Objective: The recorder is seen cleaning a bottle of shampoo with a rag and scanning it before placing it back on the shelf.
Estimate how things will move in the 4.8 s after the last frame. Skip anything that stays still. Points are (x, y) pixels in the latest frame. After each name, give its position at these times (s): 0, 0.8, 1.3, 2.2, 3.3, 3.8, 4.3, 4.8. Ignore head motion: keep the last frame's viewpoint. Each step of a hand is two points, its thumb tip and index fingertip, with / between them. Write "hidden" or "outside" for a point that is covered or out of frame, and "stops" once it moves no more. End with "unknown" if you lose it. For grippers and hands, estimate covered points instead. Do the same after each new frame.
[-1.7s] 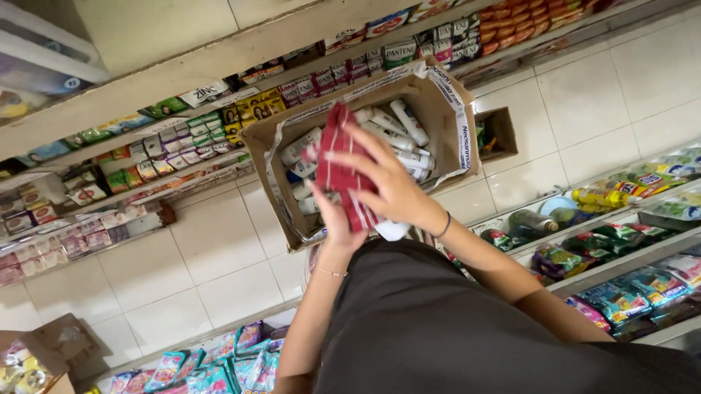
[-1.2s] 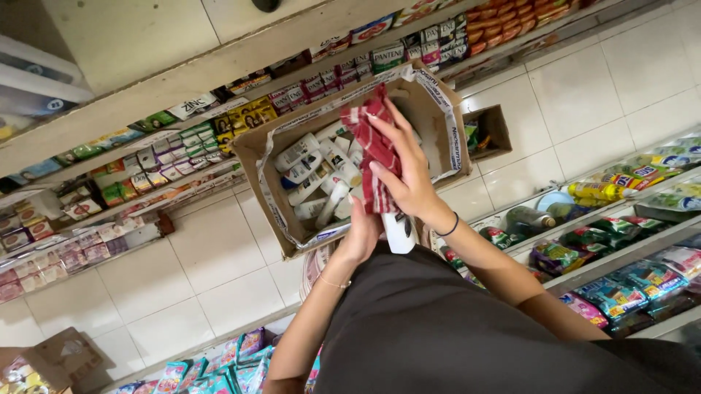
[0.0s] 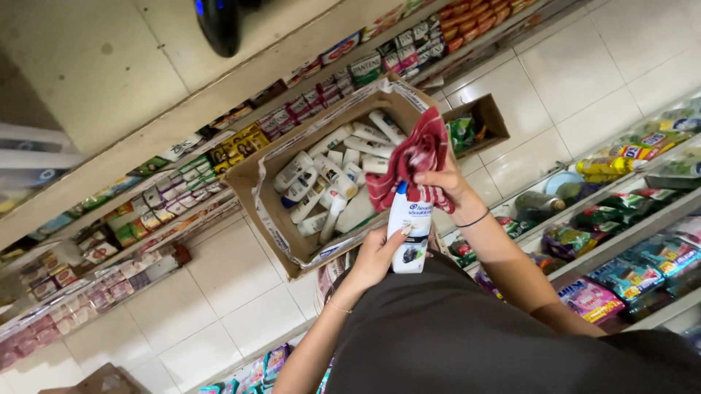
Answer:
white shampoo bottle with blue cap: (410, 228) (484, 150) (493, 126) (577, 105) (531, 187) (544, 178) (536, 179) (550, 179)
red striped rag: (416, 164) (443, 149) (521, 129) (595, 118) (533, 137) (523, 143) (518, 144) (536, 142)
left hand: (407, 236)/(420, 237) (404, 147)/(414, 128) (508, 127)/(483, 105) (585, 132)/(553, 81) (544, 163)/(487, 122) (391, 246)/(388, 265) (371, 240)/(380, 246) (390, 234)/(395, 231)
right hand: (418, 178)/(416, 135) (452, 207)/(458, 151) (511, 129)/(507, 119) (564, 142)/(577, 86) (541, 179)/(517, 149) (564, 136)/(529, 144) (552, 141)/(516, 148) (566, 142)/(538, 147)

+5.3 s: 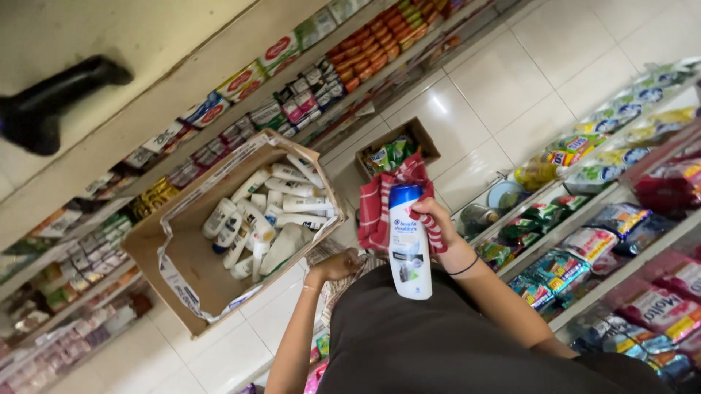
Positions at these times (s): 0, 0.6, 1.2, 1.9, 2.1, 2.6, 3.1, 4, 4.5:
white shampoo bottle with blue cap: (409, 242) (399, 245) (384, 238) (398, 236) (380, 237) (336, 246) (406, 240) (395, 267) (394, 277)
red striped rag: (389, 206) (393, 190) (401, 183) (394, 185) (377, 199) (375, 245) (367, 195) (372, 193) (364, 209)
left hand: (358, 269)/(355, 268) (370, 242)/(378, 236) (382, 261)/(394, 226) (378, 254)/(389, 239) (352, 263)/(363, 236) (346, 261)/(342, 209) (429, 255)/(412, 212) (415, 267)/(403, 238) (411, 278)/(405, 256)
right hand: (417, 206)/(394, 207) (407, 191)/(408, 173) (410, 210)/(406, 170) (403, 225)/(379, 201) (387, 258)/(366, 225) (372, 284)/(340, 236) (408, 227)/(382, 213) (369, 200)/(369, 196) (369, 212)/(366, 194)

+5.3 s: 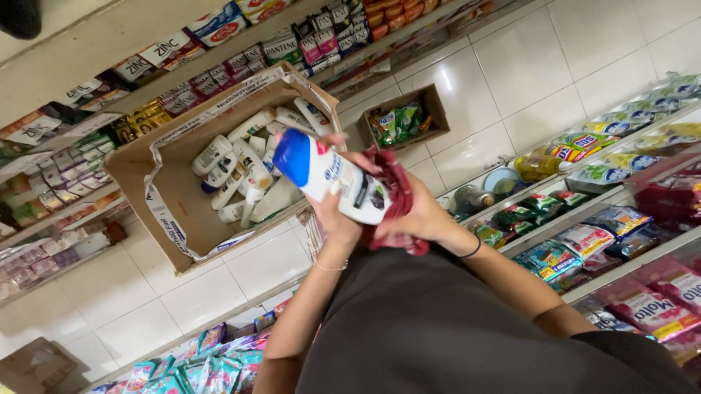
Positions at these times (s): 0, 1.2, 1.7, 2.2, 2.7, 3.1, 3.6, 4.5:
white shampoo bottle with blue cap: (334, 178) (187, 229) (158, 265) (154, 305) (189, 206) (159, 209) (165, 230) (182, 179)
red striped rag: (394, 202) (196, 198) (122, 205) (80, 273) (149, 204) (142, 176) (80, 205) (156, 247)
left hand: (338, 186)/(334, 144) (176, 275)/(142, 224) (196, 281)/(198, 261) (158, 309)/(223, 283) (195, 238)/(204, 219) (182, 240)/(167, 214) (139, 266)/(171, 216) (224, 240)/(229, 227)
right hand: (379, 235)/(375, 168) (195, 237)/(196, 170) (120, 235)/(119, 193) (100, 287)/(76, 266) (170, 243)/(160, 201) (126, 208)/(135, 161) (85, 211)/(76, 179) (160, 293)/(150, 268)

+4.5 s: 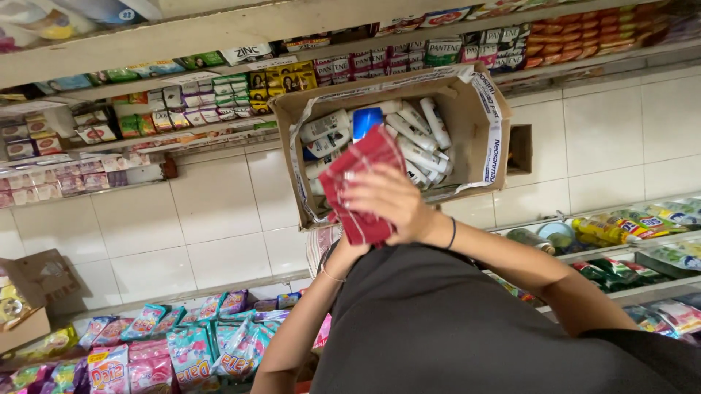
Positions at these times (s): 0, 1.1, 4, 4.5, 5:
white shampoo bottle with blue cap: (367, 131) (368, 173) (317, 173) (303, 179) (298, 181)
red striped rag: (366, 186) (386, 187) hidden hidden hidden
black barcode scanner: hidden hidden (394, 17) (372, 197) (377, 211)
left hand: (382, 203)/(385, 193) (333, 174)/(337, 164) (274, 162)/(327, 127) (263, 173)/(311, 133) (258, 176)/(301, 135)
right hand: (354, 231)/(349, 203) (365, 204)/(363, 159) (428, 47)/outside (403, 189)/(365, 160) (420, 196)/(374, 168)

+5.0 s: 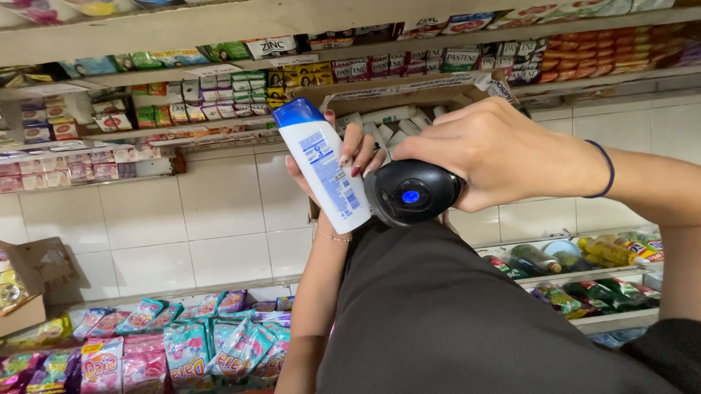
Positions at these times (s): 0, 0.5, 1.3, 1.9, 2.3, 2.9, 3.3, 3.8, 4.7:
white shampoo bottle with blue cap: (322, 166) (323, 168) (320, 165) (355, 157) (349, 146) (322, 113) (316, 67) outside outside
black barcode scanner: (414, 192) (413, 197) (404, 166) (382, 43) outside stops
left hand: (284, 158)/(329, 121) (283, 161)/(328, 119) (281, 160)/(328, 120) (375, 157)/(334, 117) (366, 145)/(320, 112) (332, 116)/(289, 92) (301, 108)/(271, 66) (286, 42)/(224, 20) (307, 38)/(234, 5)
right hand: (444, 189)/(403, 157) (445, 193)/(404, 161) (432, 156)/(402, 123) unknown

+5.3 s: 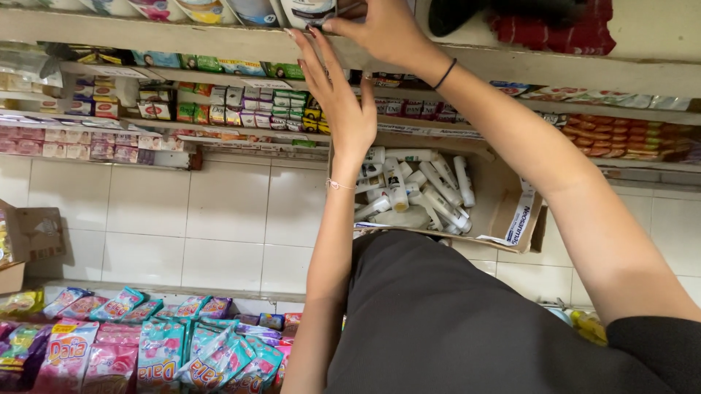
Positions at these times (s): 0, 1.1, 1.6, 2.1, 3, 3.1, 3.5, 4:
white shampoo bottle with blue cap: (310, 12) hidden hidden hidden hidden hidden hidden (281, 21)
left hand: (364, 73)/(313, 32) (351, 75)/(332, 64) (361, 175)/(345, 153) (363, 208)/(359, 195) (363, 202)/(358, 191) (363, 201)/(358, 191) (365, 204)/(360, 195) (368, 212)/(364, 204)

